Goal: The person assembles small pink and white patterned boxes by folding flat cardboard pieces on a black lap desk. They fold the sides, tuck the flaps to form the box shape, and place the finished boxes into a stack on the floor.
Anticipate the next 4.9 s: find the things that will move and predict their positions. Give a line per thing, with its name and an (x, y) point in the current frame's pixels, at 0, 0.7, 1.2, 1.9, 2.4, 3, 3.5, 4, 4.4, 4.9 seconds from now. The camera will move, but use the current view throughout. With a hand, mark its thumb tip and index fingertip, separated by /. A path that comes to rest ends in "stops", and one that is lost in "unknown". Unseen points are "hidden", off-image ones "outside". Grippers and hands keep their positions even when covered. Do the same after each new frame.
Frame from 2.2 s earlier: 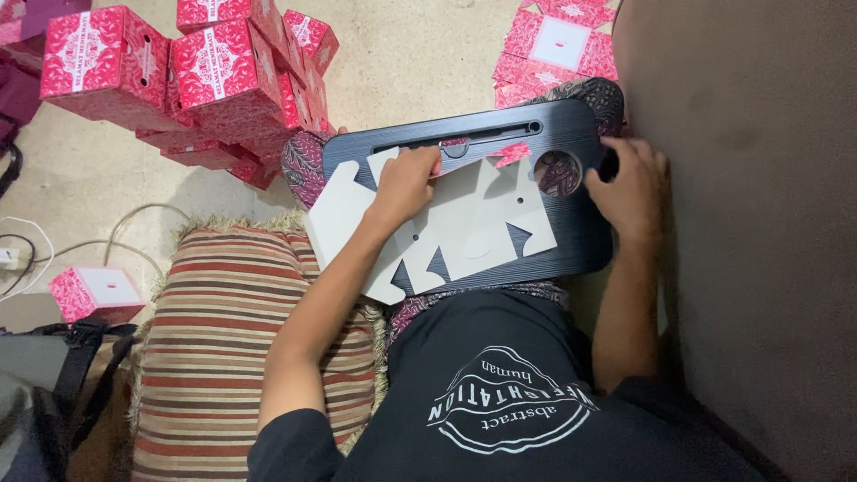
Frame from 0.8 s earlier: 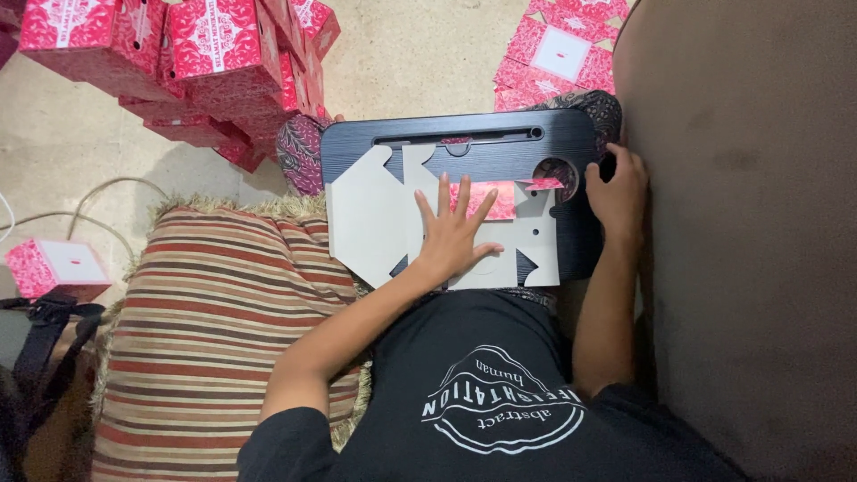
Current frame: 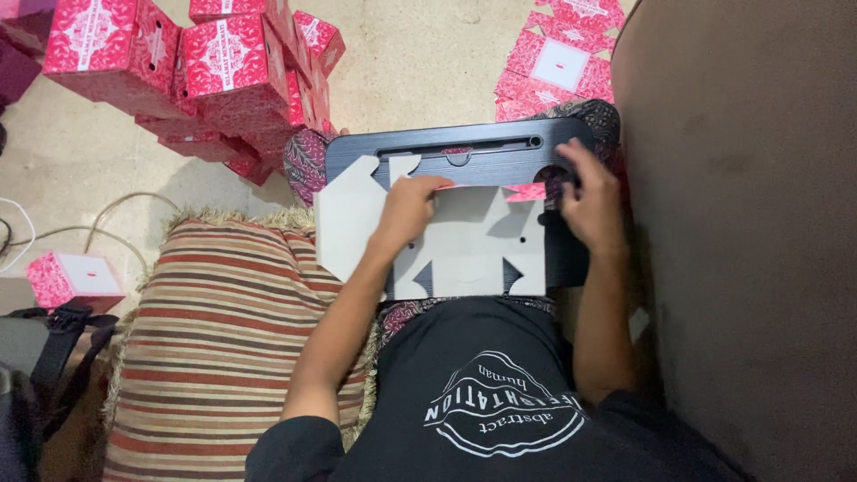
pink and white patterned cardboard box: (435, 230) (428, 224) (428, 225) (429, 227) (436, 228) (416, 217) (419, 211) (411, 214) stops
left hand: (428, 194)/(452, 185) (424, 190)/(447, 175) (421, 195)/(447, 179) (426, 196)/(447, 184) (461, 243)/(467, 201) (408, 199)/(393, 129) (388, 218)/(387, 210) (363, 195)/(337, 145) (329, 182)/(340, 187) (345, 226)/(348, 204)
right hand: (567, 188)/(557, 147) (548, 192)/(519, 162) (527, 183)/(520, 164) (542, 175)/(569, 146) (479, 194)/(480, 166) (419, 245)/(414, 199) (406, 219)/(416, 167) (378, 215)/(393, 169) (379, 218)/(367, 175) (347, 220)/(341, 187)

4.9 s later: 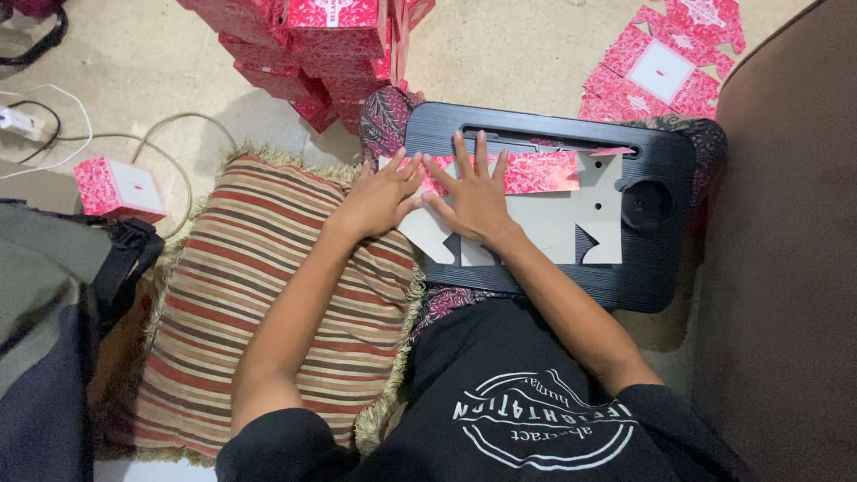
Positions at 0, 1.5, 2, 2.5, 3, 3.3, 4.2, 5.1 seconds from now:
pink and white patterned cardboard box: (493, 204) (509, 204) (510, 208) (505, 220) (501, 214) (503, 215) (482, 216) (476, 208)
left hand: (421, 202)/(426, 178) (426, 298)/(442, 216) (442, 302)/(450, 228) (450, 301)/(442, 235) (431, 245)/(437, 207) (426, 233)/(433, 202) (404, 249)/(417, 213) (433, 212)/(462, 200)
right hand: (425, 196)/(424, 160) (436, 197)/(448, 154) (443, 203)/(444, 171) (443, 211)/(443, 175) (450, 204)/(440, 183) (423, 239)/(426, 184) (484, 298)/(465, 233) (468, 223)/(478, 223)

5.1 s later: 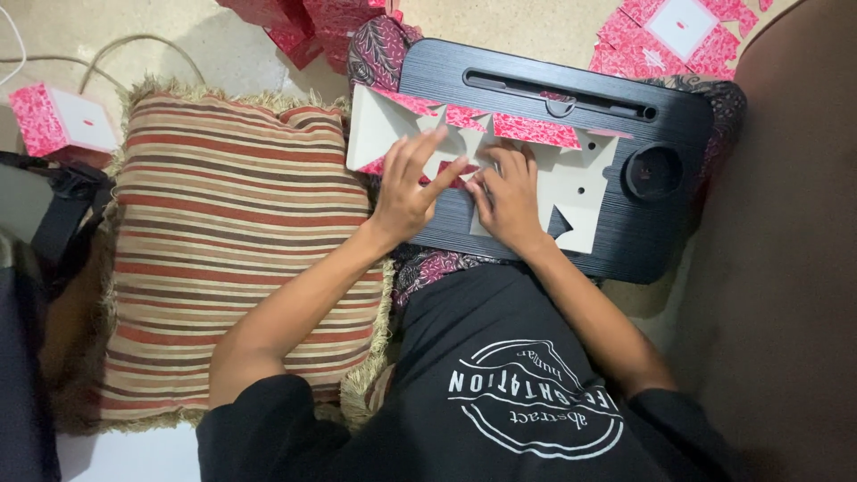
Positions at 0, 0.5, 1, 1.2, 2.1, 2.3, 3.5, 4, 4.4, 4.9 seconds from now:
pink and white patterned cardboard box: (479, 167) (481, 163) (478, 157) (478, 159) (475, 168) (472, 171) (467, 167) (458, 165) (467, 172) (464, 175)
left hand: (433, 169)/(467, 158) (453, 183)/(466, 173) (451, 184)/(470, 156) (454, 186)/(464, 157) (477, 263)/(507, 204) (475, 259)/(508, 204) (465, 216)/(473, 212) (486, 195)/(484, 195) (468, 208)/(486, 201) (454, 204)/(481, 204)
right hand: (468, 183)/(480, 183) (470, 186)/(476, 173) (499, 241)/(495, 167) (500, 236)/(494, 172) (521, 226)/(513, 185) (543, 222)/(539, 192) (558, 211)/(550, 183) (529, 210)/(566, 154) (482, 277)/(475, 248) (472, 279)/(487, 255)

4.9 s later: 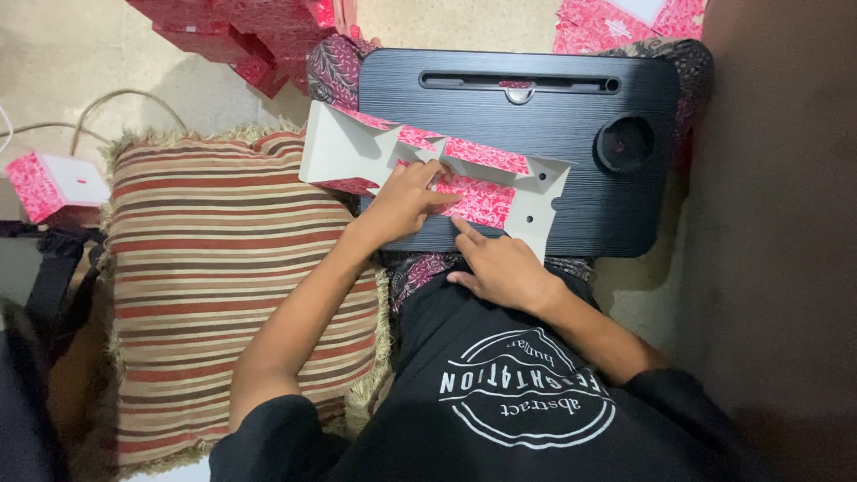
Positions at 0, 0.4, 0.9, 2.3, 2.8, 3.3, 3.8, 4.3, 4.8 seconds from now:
pink and white patterned cardboard box: (434, 177) (435, 176) (427, 164) (420, 153) (417, 162) (417, 193) (457, 151) (464, 157) (485, 150)
left hand: (431, 206)/(457, 203) (433, 205)/(457, 202) (457, 199)/(451, 162) (462, 182)/(473, 139) (449, 187)/(460, 160) (487, 208)/(490, 186) (465, 195)/(423, 122) (478, 197)/(470, 153) (481, 210)/(496, 177)
right hand: (454, 278)/(467, 252) (467, 268)/(493, 245) (539, 263)/(528, 227) (528, 201)/(539, 177) (511, 183)/(515, 184) (504, 192)/(499, 177) (544, 180)/(539, 200) (519, 190)/(525, 213) (505, 194)/(517, 202)

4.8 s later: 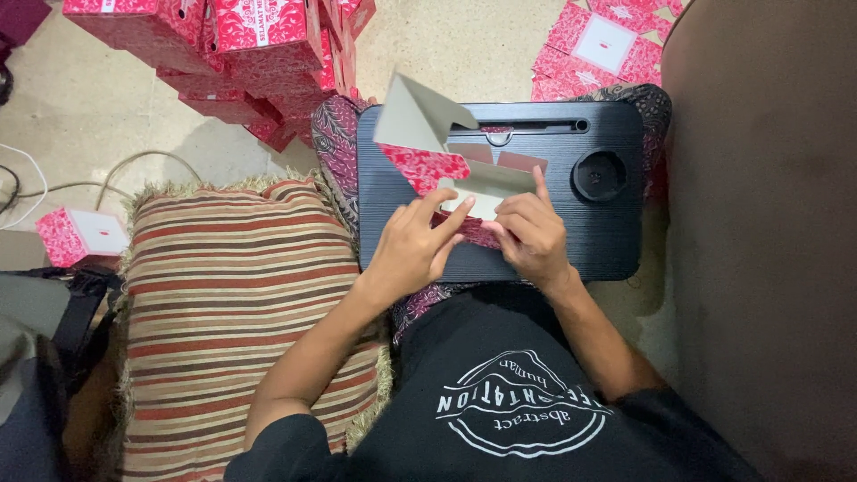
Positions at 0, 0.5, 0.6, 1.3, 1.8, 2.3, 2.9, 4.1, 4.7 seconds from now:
pink and white patterned cardboard box: (462, 181) (466, 187) (471, 187) (416, 181) (394, 173) (437, 171) (434, 184) (457, 173) (456, 231)
left hand: (462, 234)/(473, 204) (452, 235)/(476, 214) (452, 238)/(477, 215) (372, 169)/(378, 164) (392, 240)/(394, 227) (418, 232)/(434, 208) (437, 237)/(442, 213) (460, 236)/(468, 224) (425, 204)/(392, 160)
right hand: (482, 218)/(495, 226) (469, 236)/(485, 241) (471, 234)/(487, 238) (460, 251)/(453, 242) (427, 240)/(413, 211) (458, 216)/(458, 213) (448, 231)/(446, 228) (479, 219)/(471, 222) (483, 247)/(514, 242)

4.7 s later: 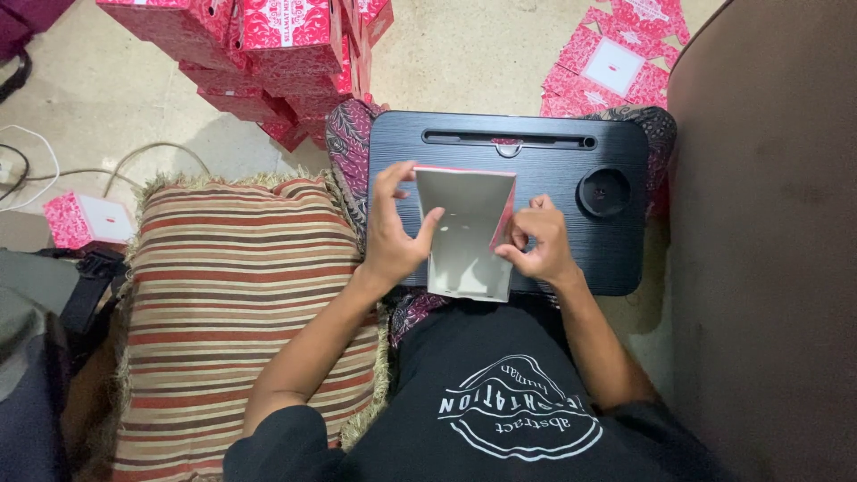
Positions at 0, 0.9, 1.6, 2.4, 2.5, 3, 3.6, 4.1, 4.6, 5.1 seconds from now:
pink and white patterned cardboard box: (466, 234) (476, 254) (481, 250) (470, 228) (472, 232) (474, 227) (468, 222) stops
left hand: (437, 206)/(409, 162) (464, 242)/(453, 242) (460, 235)/(463, 240) (431, 213)/(410, 214) (438, 219)/(414, 218) (439, 222)/(430, 199) (422, 211)/(425, 191) stops
right hand: (491, 252)/(520, 249) (487, 253)/(503, 240) (511, 238)/(488, 241) (535, 216)/(551, 244) (530, 219)/(543, 250) (511, 220)/(524, 245) (504, 224)/(509, 246) (504, 222)/(505, 246) (510, 223)/(510, 246) (514, 221)/(514, 244)

